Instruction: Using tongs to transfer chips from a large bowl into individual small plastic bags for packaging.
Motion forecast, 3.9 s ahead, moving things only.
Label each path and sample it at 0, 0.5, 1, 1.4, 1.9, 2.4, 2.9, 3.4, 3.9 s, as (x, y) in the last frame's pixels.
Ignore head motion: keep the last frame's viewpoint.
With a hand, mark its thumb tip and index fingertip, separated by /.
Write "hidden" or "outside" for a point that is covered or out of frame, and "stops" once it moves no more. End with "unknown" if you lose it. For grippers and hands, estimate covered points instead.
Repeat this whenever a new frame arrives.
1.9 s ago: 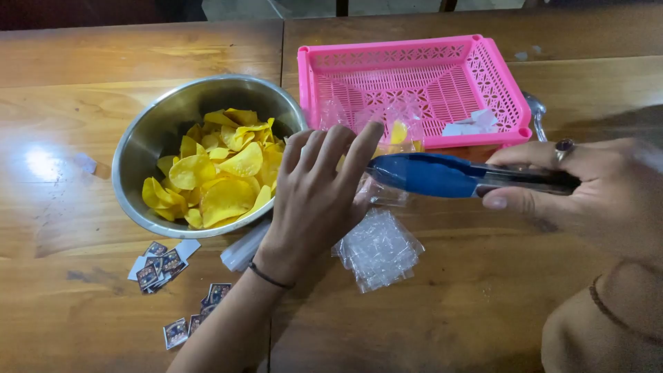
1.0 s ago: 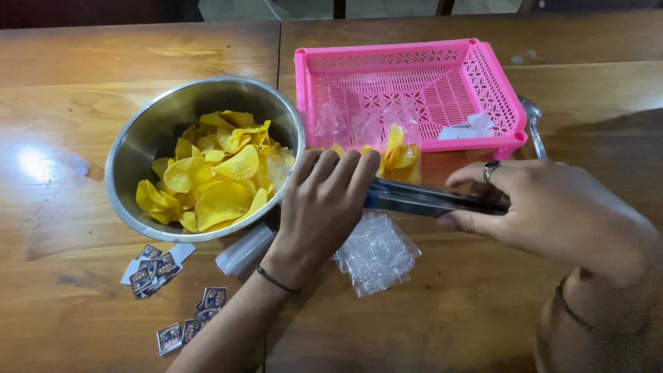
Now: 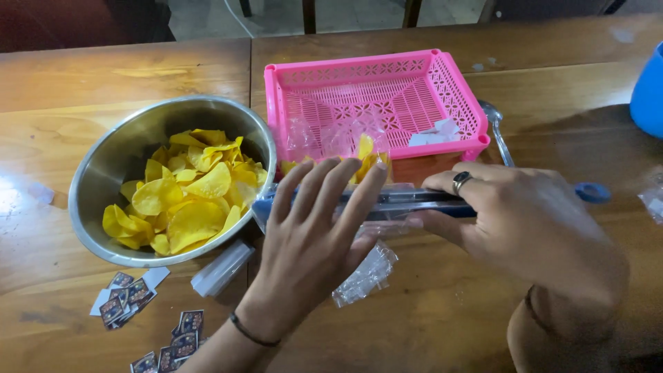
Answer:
blue-tipped metal tongs: (416, 203) (429, 212) (438, 218) (469, 213) (532, 131) (365, 113) (291, 135) (235, 169) (242, 170)
small clear plastic bag: (363, 209) (374, 212) (335, 214) (306, 215) (322, 231) (341, 252) (347, 258) (351, 270) (352, 270)
left hand: (371, 219)/(381, 168) (376, 260)/(351, 187) (307, 228)/(321, 182) (296, 232)/(296, 188) (337, 259)/(320, 206) (343, 285)/(337, 248) (339, 282)/(335, 250) (327, 294)/(337, 260) (330, 298)/(338, 263)
right hand: (417, 220)/(427, 185) (436, 230)/(441, 199) (442, 235)/(447, 206) (481, 223)/(490, 193) (587, 196)/(563, 139) (376, 156)/(389, 79) (301, 162)/(293, 101) (237, 194)/(233, 142) (243, 187)/(246, 146)

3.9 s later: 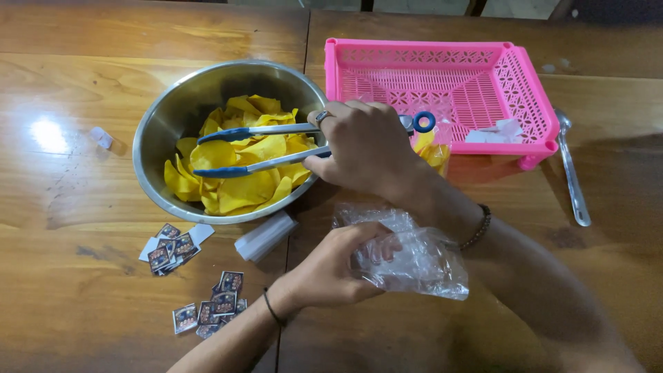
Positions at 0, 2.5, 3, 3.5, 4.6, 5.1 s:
blue-tipped metal tongs: (306, 142) hidden hidden (558, 75) (477, 151) (479, 156)
small clear plastic bag: (410, 259) (353, 203) (354, 208) (343, 195) (333, 205) (330, 205)
round yellow chip: (212, 156) hidden hidden (325, 119) (339, 147) (329, 210)
left hand: (384, 283)/(396, 250) (369, 228)/(341, 188) (377, 224)/(350, 193) (371, 219)/(347, 193) (361, 218)/(341, 190) (360, 222)/(341, 188)

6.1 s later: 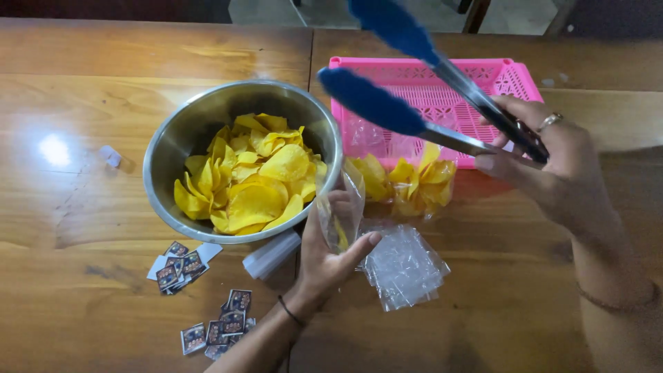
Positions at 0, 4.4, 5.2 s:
blue-tipped metal tongs: (466, 114) (554, 42) (367, 118)
small clear plastic bag: (341, 212) (341, 215) (361, 217)
left hand: (376, 235)/(350, 198) (368, 230)/(347, 196) (384, 251)/(348, 194)
right hand: (479, 158)/(487, 100) (559, 76)/(558, 70) (377, 184)/(374, 165)

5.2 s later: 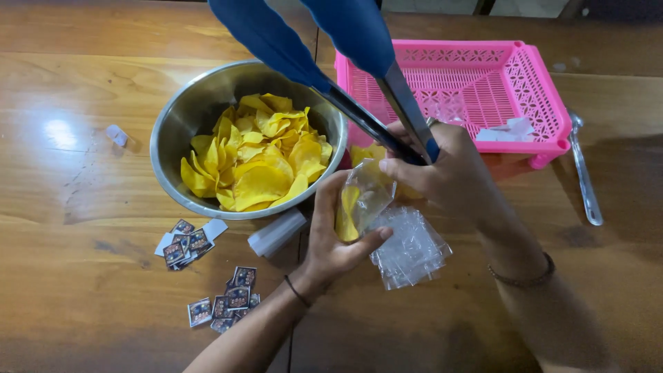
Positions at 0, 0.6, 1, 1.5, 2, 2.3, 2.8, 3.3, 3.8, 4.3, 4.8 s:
blue-tipped metal tongs: (373, 98) (383, 101) (365, 113) (411, 101) (421, 77) (411, 87) (390, 109) (439, 89) (427, 106) (402, 104) (401, 94)
small clear plastic bag: (365, 199) (364, 213) (364, 215) (374, 215) (379, 205) (386, 205) (392, 219) (393, 206) (382, 197) (383, 198) (389, 203)
round yellow chip: (347, 216) (351, 225) (350, 229) (369, 223) (361, 223) (363, 225) (370, 234) (367, 228) (358, 217) (360, 220) (362, 223)
left hand: (386, 232)/(352, 176) (393, 234)/(361, 192) (391, 231)/(359, 187) (400, 240)/(366, 184) (393, 231)/(366, 182) (394, 235)/(371, 184) (400, 248)/(388, 193) (393, 237)/(375, 187) (383, 223)/(362, 177) (383, 229)/(366, 178) (382, 234)/(369, 182)
right hand: (381, 165)/(379, 147) (385, 179)/(379, 162) (377, 187)/(370, 165) (386, 186)/(380, 154) (398, 166)/(402, 130) (414, 154)/(409, 140) (399, 190)/(398, 172) (419, 164)/(422, 146) (423, 169)/(464, 181) (410, 163)/(426, 115) (402, 136)/(436, 81)

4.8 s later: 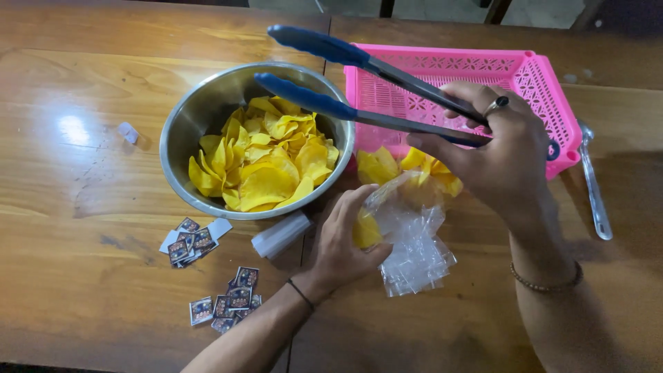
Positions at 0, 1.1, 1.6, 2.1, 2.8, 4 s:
blue-tipped metal tongs: (409, 102) (385, 94) (395, 116) (453, 176) (465, 199) (478, 182)
small clear plastic bag: (394, 209) (388, 205) (371, 201) (362, 192) (363, 197) (374, 200)
round yellow chip: (366, 229) (360, 226) (352, 223) (353, 221) (358, 223) hidden
small bunch of yellow chips: hidden (277, 121) (282, 88) (353, 113) (372, 150) (368, 208)
left hand: (385, 241)/(375, 188) (381, 238)/(367, 185) (385, 227)/(355, 175) (384, 220)/(353, 177) (387, 224)/(358, 178) (391, 233)/(357, 183)
right hand: (410, 143)/(446, 89) (351, 117)/(388, 95) (409, 140)/(424, 125) (468, 206)/(473, 185) (479, 232)/(484, 208) (467, 237)/(452, 223)

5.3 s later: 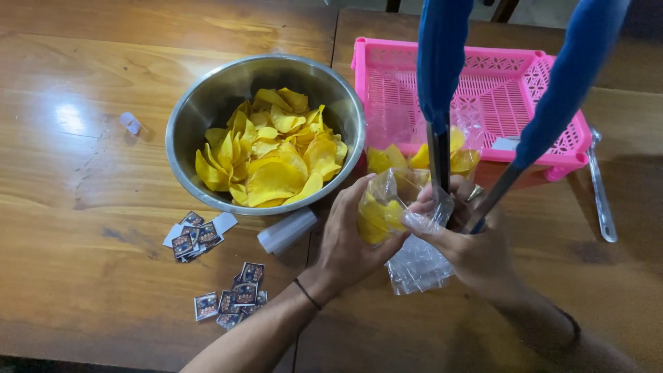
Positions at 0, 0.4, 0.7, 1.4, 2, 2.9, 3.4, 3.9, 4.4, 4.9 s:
blue-tipped metal tongs: (482, 145) (447, 157) (417, 179) (414, 118) (432, 117) (475, 103) (475, 108) (460, 107) (486, 83) (436, 107)
small clear plastic bag: (394, 205) (390, 209) (385, 210) (388, 202) (390, 192) (397, 200) (398, 204) (402, 204) (405, 203) (408, 206)
left hand: (408, 233)/(369, 175) (404, 230)/(367, 172) (403, 230)/(373, 172) (404, 235)/(378, 180) (386, 229)/(391, 185) (410, 232)/(380, 182) (406, 227)/(383, 179) (410, 235)/(387, 180) (416, 248)/(388, 185) (417, 250)/(392, 188)
right hand: (406, 217)/(422, 195) (398, 216)/(414, 191) (411, 233)/(417, 228) (406, 185)/(409, 177) (416, 185)/(419, 170) (440, 172)/(458, 142) (427, 196)/(437, 187) (441, 186)/(440, 167) (454, 156)/(487, 151) (400, 128)/(436, 86)

